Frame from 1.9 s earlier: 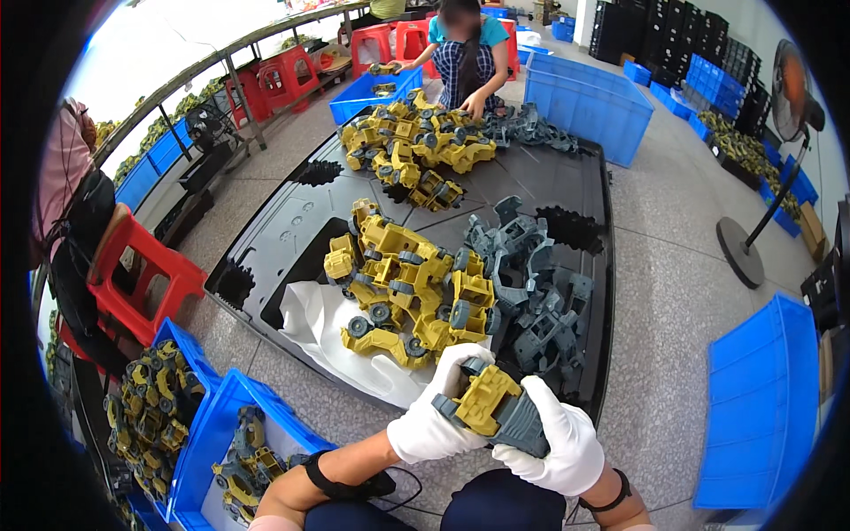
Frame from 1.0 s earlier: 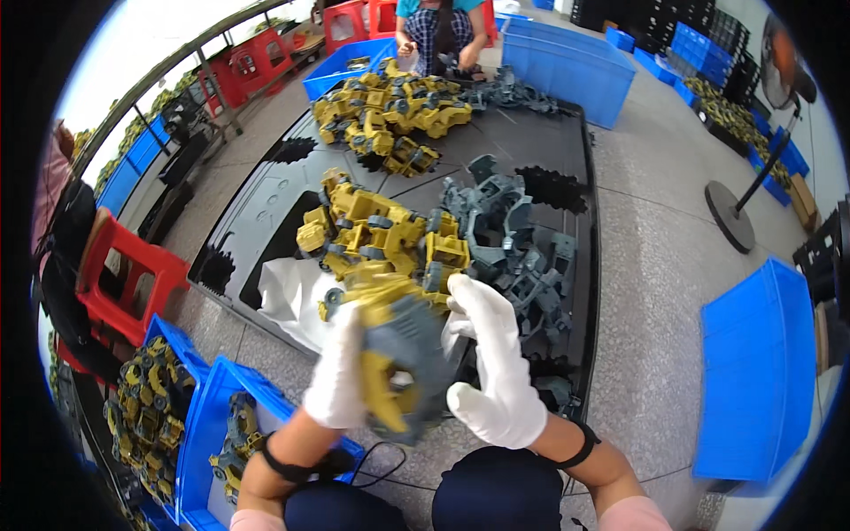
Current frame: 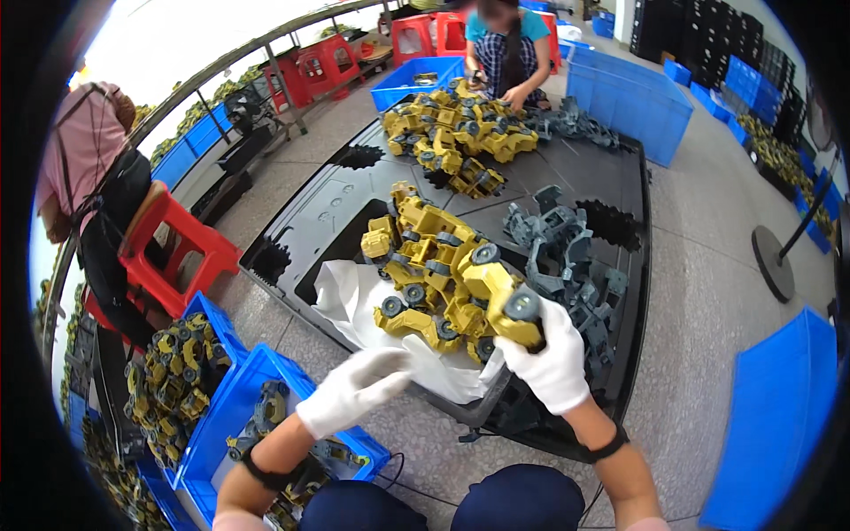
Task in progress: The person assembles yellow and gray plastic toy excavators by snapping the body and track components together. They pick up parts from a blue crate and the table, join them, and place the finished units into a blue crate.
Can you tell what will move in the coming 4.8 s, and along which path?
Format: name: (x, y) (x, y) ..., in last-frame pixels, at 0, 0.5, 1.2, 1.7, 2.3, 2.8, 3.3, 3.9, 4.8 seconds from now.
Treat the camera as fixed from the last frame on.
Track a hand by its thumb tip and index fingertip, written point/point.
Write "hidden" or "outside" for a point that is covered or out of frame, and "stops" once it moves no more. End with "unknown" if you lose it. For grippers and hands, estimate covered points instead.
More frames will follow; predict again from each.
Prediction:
yellow toy truck chassis: (505, 304) (452, 346) (468, 367) (478, 373) (489, 373) (510, 387) (506, 398) (503, 387) (255, 466)
gray plastic truck shell: hidden hidden (571, 339) (542, 360) (587, 380) (553, 412) (539, 429) (537, 380) (260, 469)
left hand: (396, 382)/(398, 360) (477, 371)/(478, 321) (484, 387)/(488, 352) (490, 402)/(501, 357) (505, 408)/(510, 356) (500, 384)/(518, 369) (512, 428)/(521, 380) (505, 414)/(518, 373) (233, 435)/(226, 436)
right hand: (503, 341)/(524, 303) (527, 393)/(514, 380) (570, 321)/(570, 325) (579, 360)/(571, 349) (554, 403)/(591, 344) (523, 438)/(563, 367) (508, 455)/(556, 377) (517, 392)/(547, 321) (588, 417)/(590, 406)

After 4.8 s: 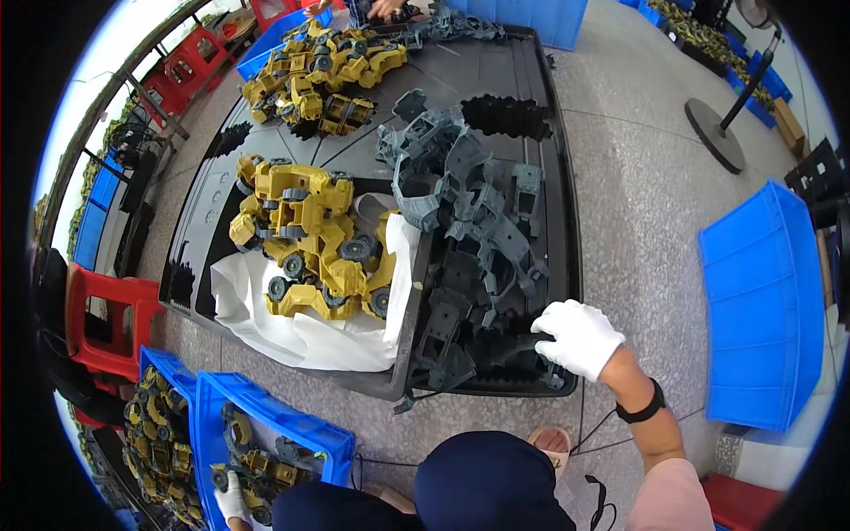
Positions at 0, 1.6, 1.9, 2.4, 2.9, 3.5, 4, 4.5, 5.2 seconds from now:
yellow toy truck chassis: (343, 263) (363, 320) (366, 319) (331, 317) (382, 338) (409, 342) (407, 333) (413, 352) (402, 352)
gray plastic truck shell: (511, 348) (487, 362) (487, 365) (484, 361) (446, 331) (465, 332) (477, 348) (479, 378) (452, 330)
left hand: (225, 467)/(223, 471) (354, 318)/(371, 289) (355, 316)/(378, 294) (369, 321)/(359, 270) (415, 345)/(412, 298) (444, 363)/(414, 269) (444, 396)/(422, 272) (454, 404)/(420, 296) (423, 353)/(395, 274)
right hand: (542, 345)/(543, 331) (469, 325)/(465, 318) (471, 336)/(464, 326) (495, 353)/(481, 340) (488, 361)/(461, 321) (444, 373)/(481, 285) (454, 388)/(494, 303) (458, 413)/(484, 325) (440, 359)/(457, 270)

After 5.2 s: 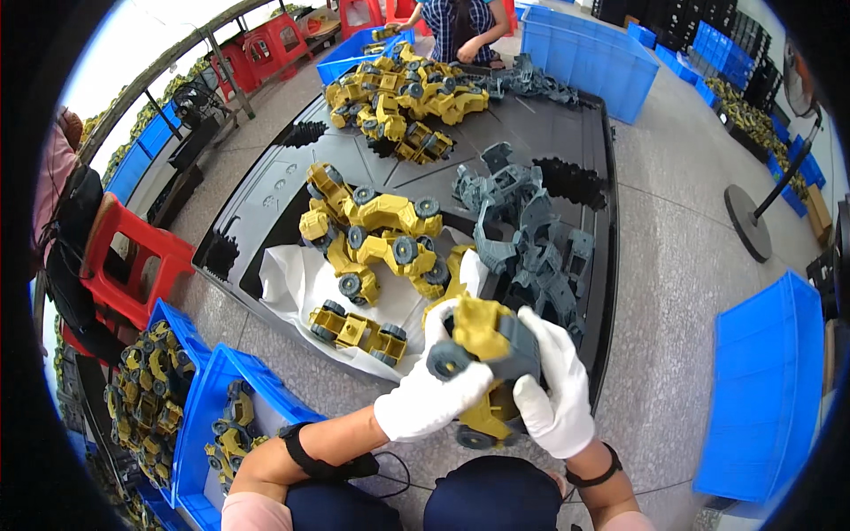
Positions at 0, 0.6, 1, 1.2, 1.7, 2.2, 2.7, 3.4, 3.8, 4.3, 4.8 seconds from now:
yellow toy truck chassis: (483, 369) (211, 381) (224, 460) hidden hidden hidden hidden hidden hidden hidden hidden
gray plastic truck shell: (515, 361) (222, 384) (231, 462) hidden hidden hidden hidden hidden hidden hidden hidden
yellow toy truck chassis: (357, 332) (357, 332) (357, 332) (357, 332) (365, 346) (395, 321) (475, 380) (443, 383) (452, 372) (463, 368) (473, 373)
gray plastic truck shell: hidden (542, 393) (522, 396) (523, 388) (558, 384) (556, 395) (510, 361) (492, 378) (509, 367) (511, 393) (524, 407)
left hand: (487, 375)/(468, 305) (187, 353)/(213, 342) (230, 454)/(208, 431) (230, 423)/(214, 393) (371, 331)/(377, 311) (368, 322)/(381, 305) (475, 412)/(508, 413) (450, 401)/(466, 344) (472, 405)/(477, 356) (487, 405)/(488, 352) (455, 345)/(480, 333)
right hand: (504, 382)/(531, 312) (581, 349)/(576, 340) (545, 403)/(543, 394) (543, 399)/(542, 391) (573, 405)/(565, 397) (566, 410)/(565, 393) (500, 419)/(479, 366) (469, 434)/(467, 380) (487, 390)/(535, 335) (483, 423)/(520, 346) (500, 434)/(536, 358)

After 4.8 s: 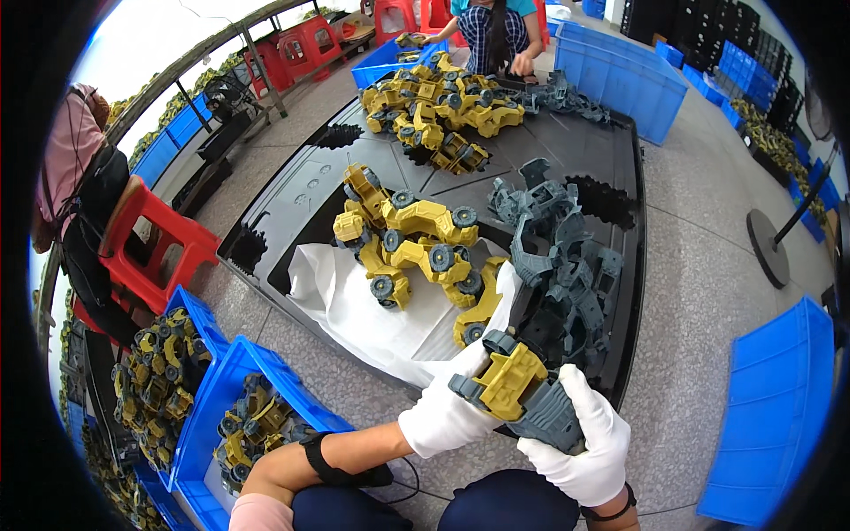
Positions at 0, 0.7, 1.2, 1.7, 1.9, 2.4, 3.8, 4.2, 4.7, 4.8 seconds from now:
yellow toy truck chassis: (505, 380) (499, 390) (504, 380) (369, 323) (223, 369) (242, 447) hidden hidden hidden hidden
gray plastic truck shell: (549, 417) (536, 425) (541, 381) (377, 322) (226, 367) hidden hidden hidden hidden hidden
yellow toy truck chassis: (428, 256) (428, 256) (428, 256) (428, 256) (428, 256) (428, 256) (448, 304) (485, 322) (501, 413) (476, 412)
gray plastic truck shell: hidden hidden hidden (511, 386) (511, 386) (503, 400) (585, 397) (559, 390) (635, 387) (588, 380)
left hand: (486, 353)/(510, 343) (501, 400)/(517, 366) (518, 414)/(533, 371) (344, 312)/(380, 309) (212, 342)/(223, 341) (227, 421)/(188, 386) (451, 280)/(462, 268) (471, 329)/(482, 288) (469, 330)/(514, 349) (495, 377)/(519, 380)
right hand: (523, 442)/(567, 368) (508, 451)/(558, 374) (523, 399)/(560, 321) (539, 367)/(550, 302) (611, 366)/(611, 353) (504, 423)/(517, 387) (574, 380)/(582, 358) (534, 375)/(528, 343) (571, 410)/(568, 347) (548, 405)/(544, 349)

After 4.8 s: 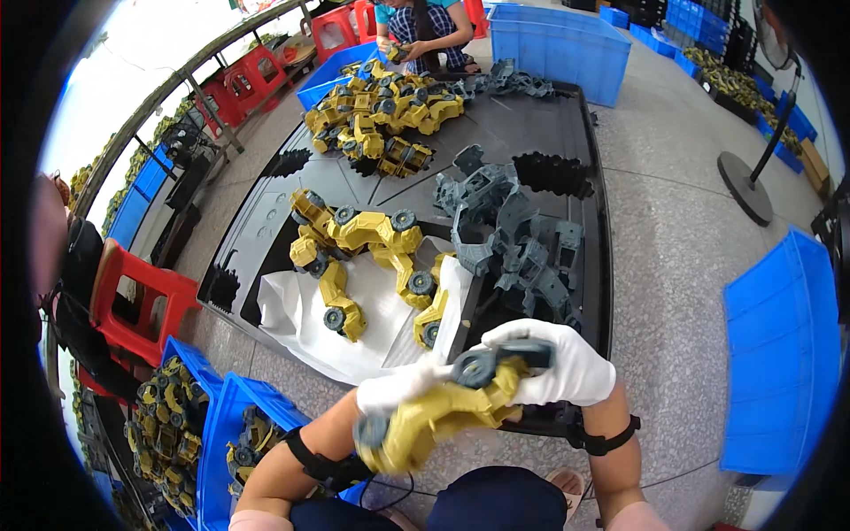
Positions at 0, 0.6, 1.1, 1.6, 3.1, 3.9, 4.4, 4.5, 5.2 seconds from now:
yellow toy truck chassis: (438, 412) (455, 396) (465, 374) (474, 383) (388, 352) (261, 478) hidden hidden hidden
gray plastic truck shell: (529, 369) (526, 347) (492, 398) (512, 401) (416, 361) hidden hidden hidden hidden
left hand: (448, 375)/(482, 373) (440, 441)/(484, 358) (470, 425)/(464, 332) (477, 437)/(471, 341) (344, 326)/(383, 325) (210, 447)/(179, 431) (331, 309)/(328, 297) (339, 291)/(329, 279) (330, 310)/(351, 294)
right hand: (508, 396)/(494, 339) (507, 382)/(524, 308) (474, 445)/(534, 353) (481, 441)/(536, 360) (444, 384)/(469, 300) (532, 405)/(532, 388) (533, 416)/(514, 394) (536, 413)/(517, 391) (518, 435)/(509, 403)

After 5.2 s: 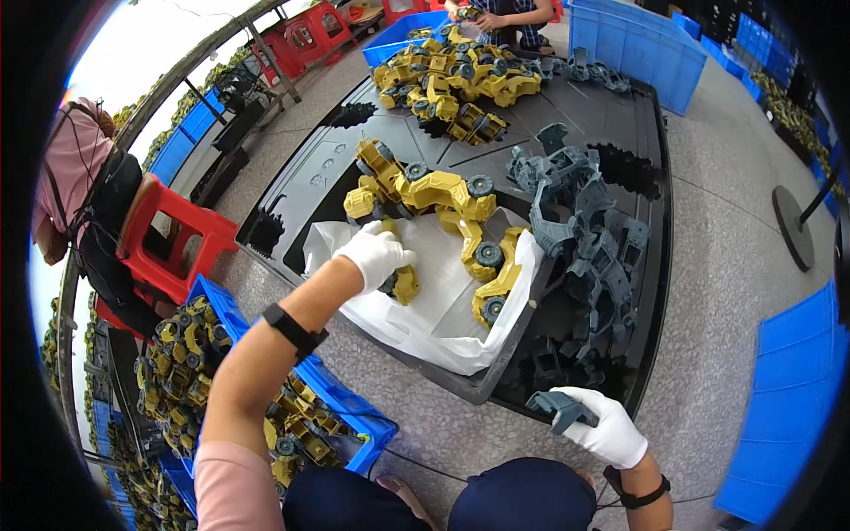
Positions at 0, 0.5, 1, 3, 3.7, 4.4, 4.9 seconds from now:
yellow toy truck chassis: (397, 265) (411, 260) (536, 369) (526, 386) (505, 351) (230, 342) (249, 423)
gray plastic truck shell: (560, 409) (559, 411) (595, 376) (572, 417) (534, 368) (233, 332) (245, 412)
left hand: (384, 268)/(409, 254) (429, 279)/(419, 221) (558, 415)/(558, 308) (536, 445)/(548, 358) (518, 425)/(536, 360) (192, 319)/(233, 309) (223, 388)/(196, 366)
right hand: (559, 428)/(556, 393) (552, 428)/(553, 391) (552, 395)/(586, 358) (538, 461)/(581, 369) (507, 411)/(578, 303) (610, 359)/(610, 348) (537, 363)/(556, 351)

